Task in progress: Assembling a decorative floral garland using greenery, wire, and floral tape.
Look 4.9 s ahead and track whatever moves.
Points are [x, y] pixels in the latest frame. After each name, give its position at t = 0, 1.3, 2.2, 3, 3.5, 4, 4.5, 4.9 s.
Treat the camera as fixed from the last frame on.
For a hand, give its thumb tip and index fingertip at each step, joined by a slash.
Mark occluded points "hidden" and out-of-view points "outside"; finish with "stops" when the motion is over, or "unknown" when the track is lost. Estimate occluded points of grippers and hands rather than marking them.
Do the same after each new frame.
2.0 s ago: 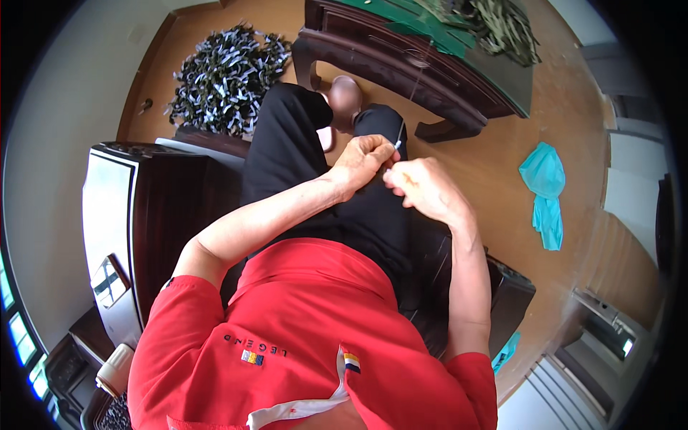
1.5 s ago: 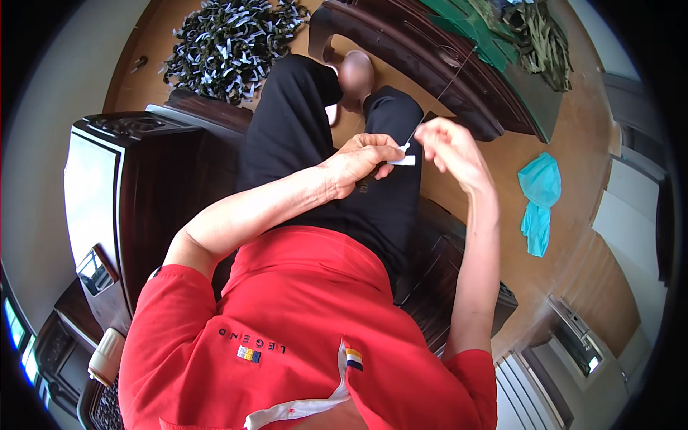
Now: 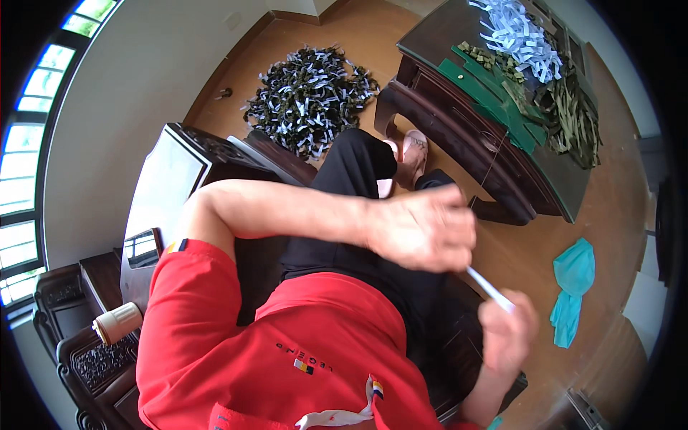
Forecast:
long olive fabric tube: hidden [497, 249] [490, 267] [498, 201] [502, 202] [490, 212] [485, 237] [477, 242]
small olive fabric ring: hidden hidden hidden hidden [466, 70] [481, 204] [482, 233] [474, 241]
left hand: [457, 256]/[456, 251] [524, 168]/[527, 180] [475, 261]/[488, 266] [455, 63]/[451, 60] [464, 68]/[463, 71] [475, 196]/[476, 198] [475, 231]/[479, 227] [465, 242]/[472, 235]
right hand: [505, 313]/[497, 321] [498, 273]/[497, 270] [488, 275]/[488, 274] [489, 198]/[491, 195] [494, 195]/[497, 191] [490, 221]/[492, 222] [485, 242]/[483, 245] [476, 252]/[477, 252]

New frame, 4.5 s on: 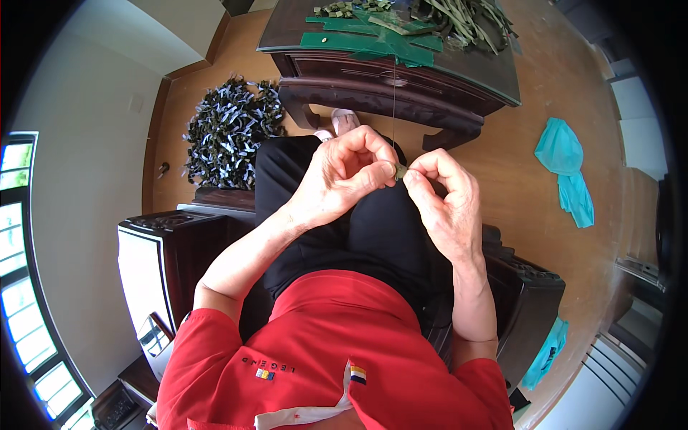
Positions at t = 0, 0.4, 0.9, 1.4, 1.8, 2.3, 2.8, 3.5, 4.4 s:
long olive fabric tube: [406, 173] [403, 183] [399, 183] [384, 228] [374, 240] [388, 211] [387, 204] [404, 161] [392, 135]
small olive fabric ring: [399, 171] [400, 183] [402, 186] hidden hidden hidden hidden [403, 167] [391, 176]
thin hooked metal wire: [394, 118] [394, 118] [394, 118] [394, 118] [394, 118] [388, 123] [387, 121] [397, 101] [391, 100]
left hand: [390, 174]/[393, 167] [390, 189]/[395, 178] [386, 188]/[387, 180] [367, 209]/[366, 205] [376, 230]/[374, 224] [388, 202]/[387, 203] [387, 194]/[387, 195] [398, 121]/[398, 126] [394, 106]/[395, 120]
right hand: [411, 178]/[411, 182] [408, 193]/[409, 192] [403, 200]/[410, 196] [387, 254]/[388, 251] [374, 254]/[375, 250] [397, 150]/[387, 154] [388, 149]/[382, 152] [409, 132]/[400, 140] [396, 77]/[390, 89]

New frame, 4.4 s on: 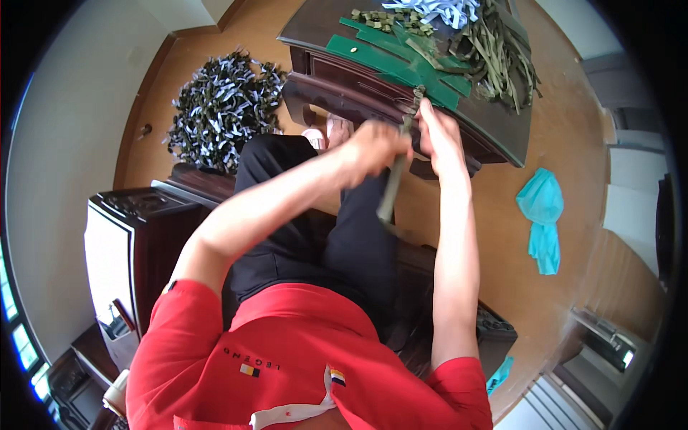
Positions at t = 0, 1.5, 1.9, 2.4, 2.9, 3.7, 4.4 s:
long olive fabric tube: [397, 172] [402, 130] [403, 128] [403, 135] [413, 134] [401, 141] [404, 154]
white elastic strip: hidden hidden outside [463, 196] [405, 240] [398, 233] [387, 226]
thin hooked metal wire: [405, 134] [399, 158] [399, 161] [399, 155] [401, 153] [393, 146] [399, 153]
left hand: [409, 145]/[406, 160] [394, 153]/[388, 164] [395, 154]/[386, 168] [396, 161]/[395, 159] [401, 160]/[403, 159] [374, 197]/[358, 208] [378, 228]/[372, 229]
right hand: [418, 113]/[407, 123] [428, 27]/[425, 26] outside [477, 157]/[470, 147] [397, 213]/[391, 209] [379, 210]/[376, 213] [388, 223]/[384, 222]

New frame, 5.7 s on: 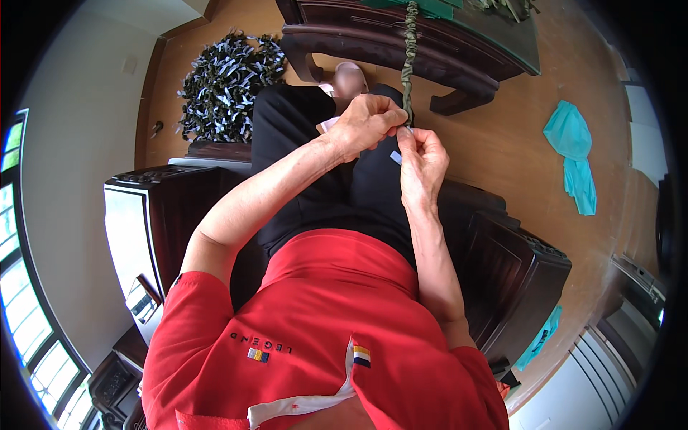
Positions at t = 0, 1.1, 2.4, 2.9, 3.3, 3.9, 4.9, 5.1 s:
long olive fabric tube: [409, 64] [408, 65] [431, 196] [417, 234] [410, 247] [379, 195] [350, 165] [355, 167]
white elastic strip: [398, 154] [403, 148] [416, 269] [420, 211] [419, 152] [399, 134] [366, 138] [372, 132]
thin hooked metal wire: [409, 64] [408, 62] hidden [429, 77] [421, 85] [402, 59] [385, 65] [384, 60]
left hand: [404, 119]/[397, 130] [404, 112]/[399, 122] [440, 194]/[429, 196] [425, 233]/[423, 248] [418, 206]/[421, 223] [390, 134]/[405, 145] [362, 137]/[364, 141] [366, 128]/[368, 133]
right hand: [399, 133]/[401, 139] [401, 130]/[402, 135] [421, 279]/[410, 285] [409, 300]/[406, 304] [416, 290]/[419, 296] [390, 208]/[392, 217] [366, 104]/[375, 111] [367, 93]/[370, 103]

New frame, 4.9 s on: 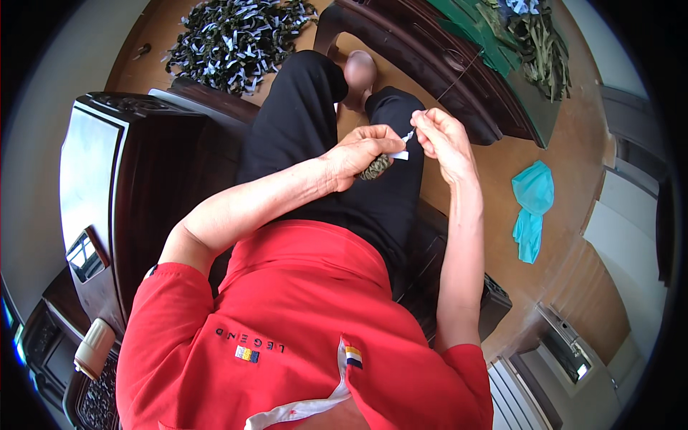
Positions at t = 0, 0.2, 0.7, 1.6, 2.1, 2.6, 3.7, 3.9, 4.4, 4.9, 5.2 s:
long olive fabric tube: [375, 168] [385, 173] [380, 160] [385, 190] [437, 205] [444, 187] hidden hidden hidden hidden hidden
white elastic strip: [402, 149] [413, 148] [404, 130] [422, 163] [490, 204] [445, 187] hidden hidden hidden hidden hidden
long olive fabric tube: hidden hidden hidden hidden hidden [535, 33] [489, 21] [521, 39] [516, 305] [542, 239] [539, 240]
thin hooked metal wire: [445, 92] [451, 89] [465, 96] stops
left hand: [398, 146]/[398, 151] [411, 143]/[411, 148] [402, 126]/[399, 137] [413, 172]/[399, 174] [423, 191]/[415, 180] [437, 208]/[435, 185] outside [463, 42]/[488, 29] [458, 248]/[476, 241] [507, 219]/[513, 215] [505, 198]/[517, 205]
right hand: [414, 119]/[417, 128] [425, 111]/[421, 120] [458, 137]/[450, 142] [428, 169]/[427, 164] [501, 207]/[497, 211] [458, 192]/[457, 203] [489, 32]/[494, 29] [509, 57]/[512, 52] [547, 279]/[552, 272] [507, 219]/[504, 214] [511, 212]/[508, 206]

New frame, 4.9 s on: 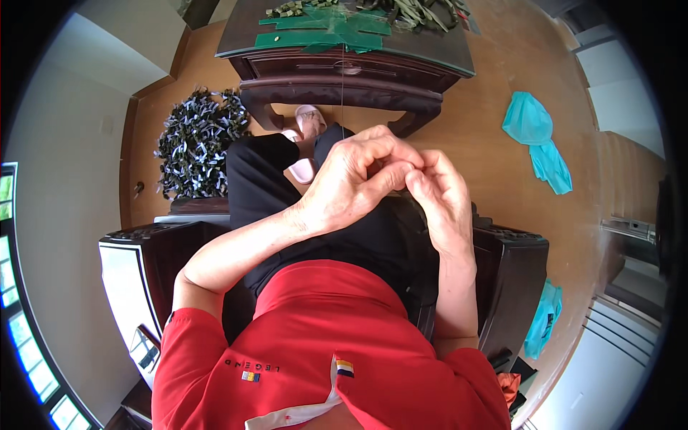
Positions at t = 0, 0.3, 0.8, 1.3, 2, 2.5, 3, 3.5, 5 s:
long olive fabric tube: [414, 172] [395, 178] [351, 134] [355, 57] [345, 78] [322, 137] [338, 151] [332, 153] [311, 193]
small olive fabric ring: hidden hidden hidden hidden [323, 93] [330, 149] [339, 150] [354, 157] hidden
left hand: [407, 175]/[414, 166] [383, 161]/[396, 158] [353, 161]/[350, 156] [259, 16]/[257, 14] [315, 91]/[322, 88] [321, 143]/[331, 140] [335, 158]/[339, 150] [334, 164]/[336, 162] [331, 205]/[328, 201]
right hand: [409, 175]/[407, 172] [411, 165]/[406, 162] [369, 166]/[370, 164] [360, 93]/[361, 89] [365, 111]/[364, 110] [352, 159]/[351, 155] [353, 168]/[356, 162] [358, 167]/[362, 157] [347, 204]/[346, 199]

